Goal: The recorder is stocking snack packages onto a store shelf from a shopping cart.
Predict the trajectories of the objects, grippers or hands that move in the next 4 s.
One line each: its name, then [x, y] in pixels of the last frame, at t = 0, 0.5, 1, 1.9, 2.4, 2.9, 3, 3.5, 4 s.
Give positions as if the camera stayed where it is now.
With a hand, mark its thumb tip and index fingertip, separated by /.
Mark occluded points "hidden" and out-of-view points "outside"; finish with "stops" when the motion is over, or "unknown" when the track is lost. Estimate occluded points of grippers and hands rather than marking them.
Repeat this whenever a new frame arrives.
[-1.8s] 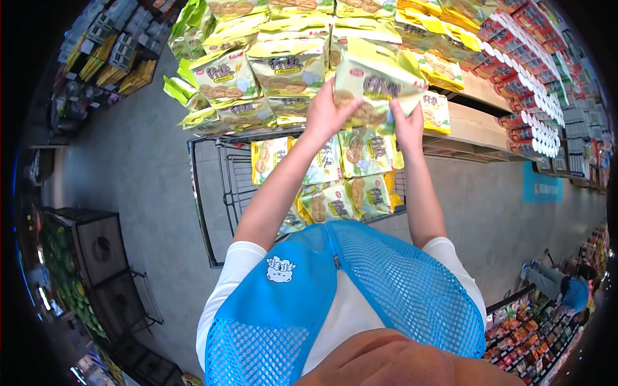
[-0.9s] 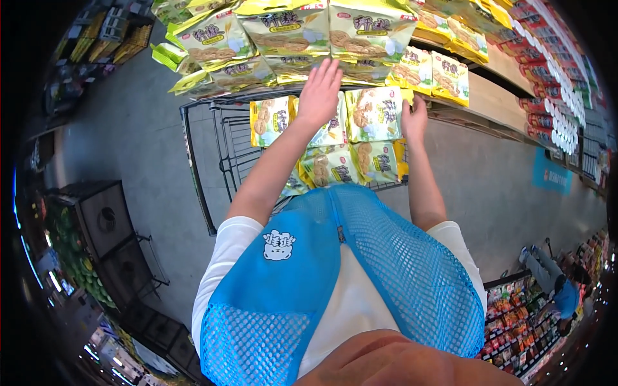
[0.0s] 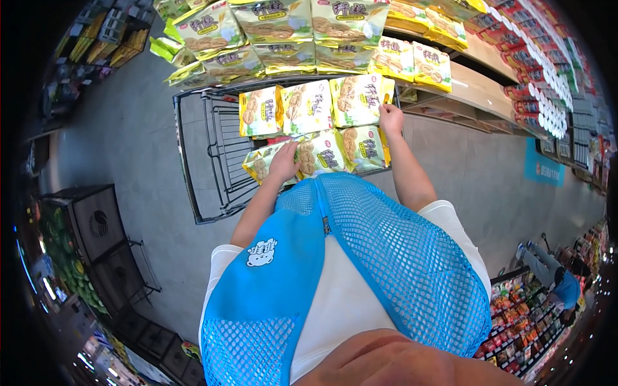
light green biscuit bag: [360, 99] [344, 105] [285, 122] outside outside stops
light green biscuit bag: [307, 107] [307, 107] [307, 107] [307, 107] [307, 107] [307, 107] [307, 107] [303, 107] [259, 107]
left hand: [298, 163]/[294, 143] [322, 140]/[304, 112] [286, 133]/[281, 123] outside [207, 26]/[199, 18] [277, 169]/[275, 162] [278, 173]/[277, 167] [274, 163]/[274, 160] [284, 130]/[264, 102]
right hand: [378, 108]/[381, 108] [384, 109]/[384, 106] [327, 119]/[343, 99] outside [315, 10]/[319, 5] [361, 141]/[364, 142] [354, 133]/[358, 136] [337, 111]/[342, 116] [329, 106]/[339, 108]

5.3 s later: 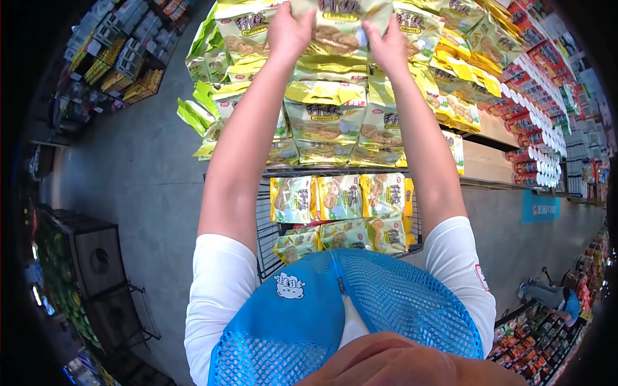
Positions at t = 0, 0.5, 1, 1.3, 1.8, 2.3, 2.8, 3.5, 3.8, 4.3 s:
light green biscuit bag: [340, 21] hidden hidden hidden [312, 23] stops
light green biscuit bag: [345, 235] [345, 235] [345, 235] [348, 240] [356, 231] [385, 221] [426, 120] [396, 41] hidden hidden
left hand: [313, 15]/[299, 11] [296, 51]/[290, 42] [292, 227]/[294, 224] [300, 234]/[300, 229] [336, 232]/[323, 190] [352, 216]/[343, 192] [399, 124]/[377, 94] [390, 57]/[381, 41] [366, 64]/[370, 58] [290, 236]/[291, 233]
right hand: [364, 26]/[377, 26] [386, 42]/[399, 36] [376, 218]/[378, 216] [370, 220]/[369, 219] [371, 226]/[370, 222] [403, 205]/[431, 186] [436, 140]/[439, 133] [415, 58]/[422, 61] [442, 98]/[447, 96] [402, 222]/[406, 220]

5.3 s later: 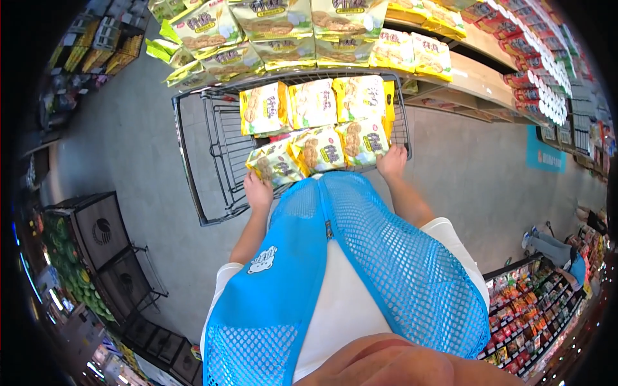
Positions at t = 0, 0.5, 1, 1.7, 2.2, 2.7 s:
black wire shopping cart: [292, 140] [293, 135] [301, 140] [294, 155] [310, 172] [314, 169]
left hand: [265, 179]/[253, 168] [268, 174]/[260, 172] [283, 168]/[277, 170] [288, 185]/[284, 189] [298, 187]/[297, 192] [307, 187]/[306, 193]

